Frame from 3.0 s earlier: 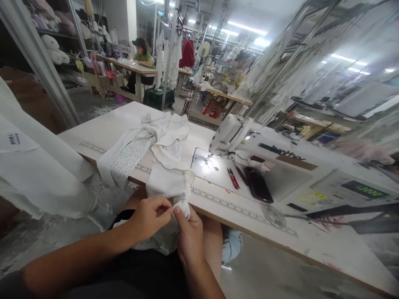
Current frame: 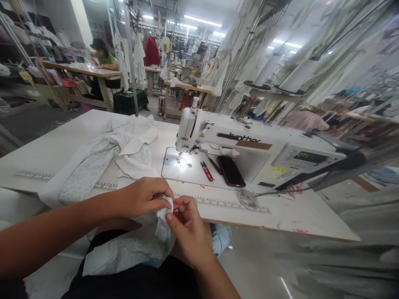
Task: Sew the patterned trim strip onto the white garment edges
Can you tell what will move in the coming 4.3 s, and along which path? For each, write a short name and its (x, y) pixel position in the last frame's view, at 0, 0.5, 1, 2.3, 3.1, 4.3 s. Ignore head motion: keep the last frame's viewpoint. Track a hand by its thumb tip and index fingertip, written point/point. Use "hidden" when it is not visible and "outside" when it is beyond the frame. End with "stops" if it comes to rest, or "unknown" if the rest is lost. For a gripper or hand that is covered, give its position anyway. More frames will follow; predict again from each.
white garment with patterned trim: (128, 166) (122, 168) (121, 166) (107, 167) (121, 160) (131, 144)
left hand: (169, 203)/(171, 202) (166, 208)/(166, 213) (161, 209)/(164, 209) (139, 210)/(133, 183) (106, 188)/(121, 182) (175, 167)/(177, 170)
right hand: (171, 211)/(177, 204) (166, 217)/(171, 212) (167, 217)/(170, 208) (147, 155)/(142, 154) (166, 197)/(160, 196) (178, 176)/(177, 166)

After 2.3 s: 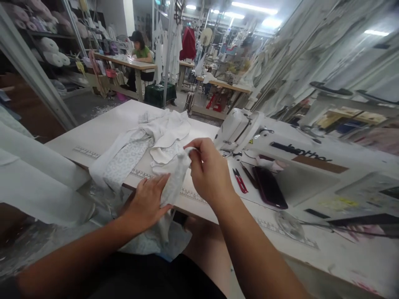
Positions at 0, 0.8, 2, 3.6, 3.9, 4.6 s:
white garment with patterned trim: (150, 158) (158, 153) (166, 138) (171, 138) (171, 136) (169, 135)
left hand: (168, 204)/(167, 177) (143, 176)/(157, 173) (207, 168)/(207, 173) (207, 166)/(206, 170) unknown
right hand: (193, 154)/(188, 152) (197, 198)/(190, 196) (209, 180)/(208, 168) (213, 176)/(209, 171) (220, 173)/(210, 172) (215, 167)/(213, 169)

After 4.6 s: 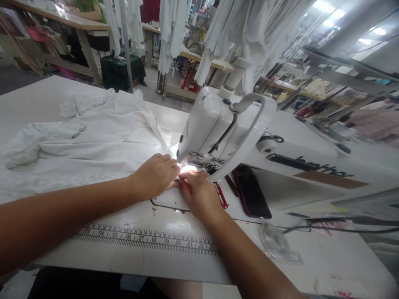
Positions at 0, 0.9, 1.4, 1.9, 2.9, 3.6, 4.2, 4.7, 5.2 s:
white garment with patterned trim: (103, 141) (107, 143) (108, 143) (112, 139) (111, 140) (105, 153) (107, 153) (110, 158) (117, 149)
left hand: (180, 181)/(173, 176) (171, 184)/(170, 190) unknown
right hand: (182, 179)/(181, 180) (196, 182)/(187, 183) (196, 184)/(187, 179) (197, 180)/(189, 175) (189, 180)/(188, 175) (187, 190)/(175, 175) (187, 193)/(170, 181) (190, 195)/(173, 183) (192, 190)/(176, 179)

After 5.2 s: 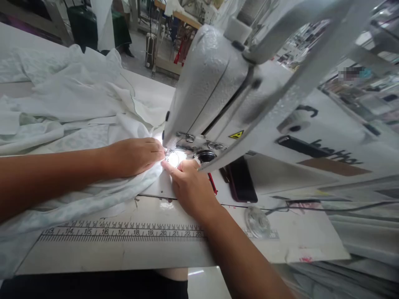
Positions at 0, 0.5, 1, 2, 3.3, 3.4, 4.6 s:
white garment with patterned trim: (81, 129) (76, 145) outside outside outside outside (43, 180)
left hand: (159, 160)/(161, 163) (78, 223)/(97, 199) (131, 265)/(127, 258) outside outside outside (156, 185)/(159, 177)
right hand: (180, 177)/(163, 165) (178, 176)/(165, 165) outside outside unknown

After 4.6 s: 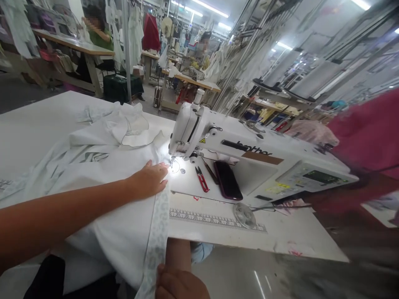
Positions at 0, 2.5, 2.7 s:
white garment with patterned trim: (103, 170) (126, 149) (123, 162)

